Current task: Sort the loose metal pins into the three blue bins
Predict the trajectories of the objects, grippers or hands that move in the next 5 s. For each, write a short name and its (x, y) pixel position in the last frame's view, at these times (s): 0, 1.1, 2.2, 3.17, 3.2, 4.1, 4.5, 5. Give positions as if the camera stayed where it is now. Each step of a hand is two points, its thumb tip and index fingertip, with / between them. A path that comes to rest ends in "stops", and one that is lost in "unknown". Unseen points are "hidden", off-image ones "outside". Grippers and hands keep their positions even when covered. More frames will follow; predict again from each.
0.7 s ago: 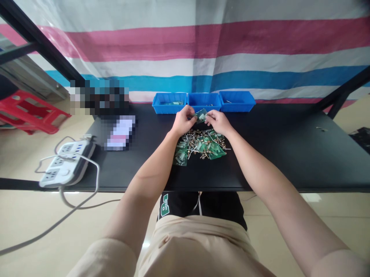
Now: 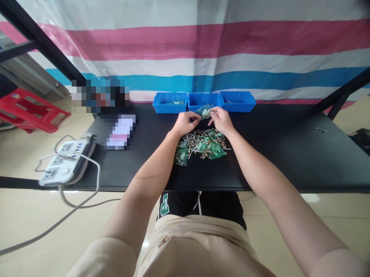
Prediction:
small green plastic bag of parts: (204, 112) (180, 102) (177, 103) stops
silver metal pin: hidden hidden hidden hidden hidden (202, 118) (202, 118) (205, 109)
left hand: (198, 120)/(201, 119) (187, 107)/(182, 97) (178, 111)/(183, 108) (189, 119)/(188, 119) (189, 119)/(188, 119) (200, 118)/(202, 119) (199, 116)/(201, 117) (194, 109)/(196, 108)
right hand: (208, 109)/(208, 113) (202, 117)/(203, 114) (201, 118)/(202, 117) (202, 117)/(203, 119) (202, 117)/(203, 119) (203, 120)/(202, 121) (203, 121)/(202, 123) (208, 113)/(208, 117)

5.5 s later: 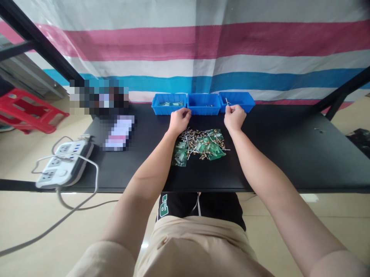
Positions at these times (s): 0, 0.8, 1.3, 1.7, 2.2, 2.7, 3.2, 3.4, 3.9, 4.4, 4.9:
left hand: (189, 113)/(192, 114) (191, 116)/(193, 113) (191, 116)/(193, 113) (190, 116)/(193, 112) (188, 115)/(187, 102) (186, 114)/(188, 115) (186, 117)/(189, 118) (189, 118)/(191, 119) (195, 121)/(196, 121) (201, 121)/(201, 122) (200, 119)/(200, 121)
right hand: (228, 106)/(227, 110) (227, 106)/(232, 100) (228, 107)/(231, 105) (229, 108)/(232, 106) (230, 108)/(232, 106) (212, 120)/(210, 121) (208, 130)/(208, 129) (206, 132)/(205, 132) (205, 132)/(206, 132) (201, 121)/(202, 122) (203, 119)/(204, 120)

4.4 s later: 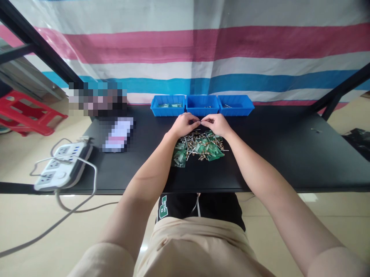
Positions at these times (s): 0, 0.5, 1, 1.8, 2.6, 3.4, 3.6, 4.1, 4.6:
silver metal pin: (201, 122) (201, 120) (204, 113) (227, 106) hidden hidden hidden hidden hidden
left hand: (200, 122)/(200, 123) (199, 120)/(199, 122) (195, 117)/(194, 118) (191, 119)/(191, 119) (191, 119)/(192, 120) (194, 124)/(197, 122) (194, 125)/(197, 123) (195, 128)/(198, 127) (193, 129)/(198, 127)
right hand: (200, 123)/(201, 124) (202, 120)/(203, 121) (209, 115)/(209, 116) (229, 106)/(229, 110) (215, 111)/(216, 115) (196, 134)/(195, 132) (197, 132)/(196, 131) (197, 130)/(198, 130) (198, 128)/(198, 131)

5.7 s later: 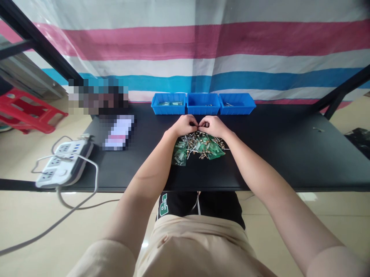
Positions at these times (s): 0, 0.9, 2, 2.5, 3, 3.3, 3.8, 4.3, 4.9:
left hand: (196, 128)/(198, 128) (195, 128)/(197, 129) (195, 126)/(197, 128) (194, 126)/(198, 127) (195, 127)/(198, 127) (194, 124)/(198, 122) (194, 120)/(198, 119) (198, 116)/(196, 121) (197, 112)/(192, 121)
right hand: (199, 128)/(199, 128) (199, 129)/(199, 131) (198, 127)/(198, 130) (199, 129)/(197, 130) (200, 128)/(199, 130) (200, 126)/(200, 129) (199, 123)/(202, 126) (200, 120)/(200, 122) (204, 116)/(204, 119)

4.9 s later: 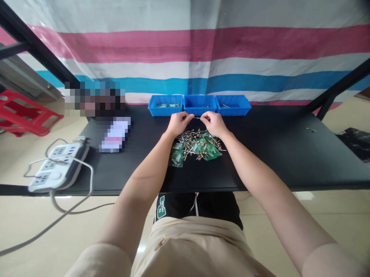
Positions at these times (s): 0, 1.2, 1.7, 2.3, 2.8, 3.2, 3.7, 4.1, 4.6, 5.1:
silver metal pin: (197, 118) (225, 106) hidden hidden hidden hidden hidden hidden hidden hidden
short metal pin: hidden hidden hidden hidden (197, 123) (197, 120) (196, 119) (200, 111) hidden hidden
left hand: (194, 114)/(189, 122) (191, 114)/(188, 122) (192, 117)/(189, 123) (193, 126)/(194, 126) (196, 125)/(196, 124) (197, 123)/(197, 123) (196, 121)/(194, 122) (195, 120)/(193, 119) (193, 119)/(192, 120) (192, 120)/(192, 121)
right hand: (201, 118)/(201, 121) (224, 107)/(224, 111) (204, 128)/(203, 129) (201, 129)/(199, 128) (198, 125)/(196, 125) (198, 121)/(196, 120) (197, 124)/(193, 120) (201, 120)/(196, 111) (204, 119)/(206, 102) (206, 117)/(204, 111)

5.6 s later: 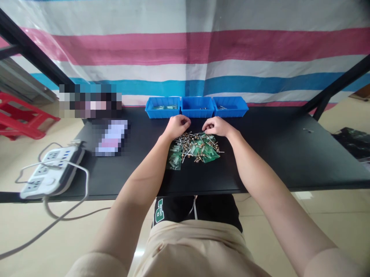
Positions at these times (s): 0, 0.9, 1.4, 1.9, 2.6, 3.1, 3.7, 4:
silver metal pin: hidden hidden (195, 126) (195, 123) (203, 111) (221, 105) hidden hidden
left hand: (189, 123)/(190, 124) (190, 125)/(191, 125) (192, 125)/(194, 124) (192, 122)/(191, 124) (191, 115)/(187, 125) (191, 116)/(188, 124) (191, 119)/(188, 124) (191, 124)/(191, 126)
right hand: (206, 133)/(203, 132) (199, 133)/(197, 134) (197, 126)/(196, 127) (197, 124)/(196, 124) (206, 115)/(205, 117) (222, 110)/(221, 112) (213, 111)/(214, 116) (204, 123)/(203, 125)

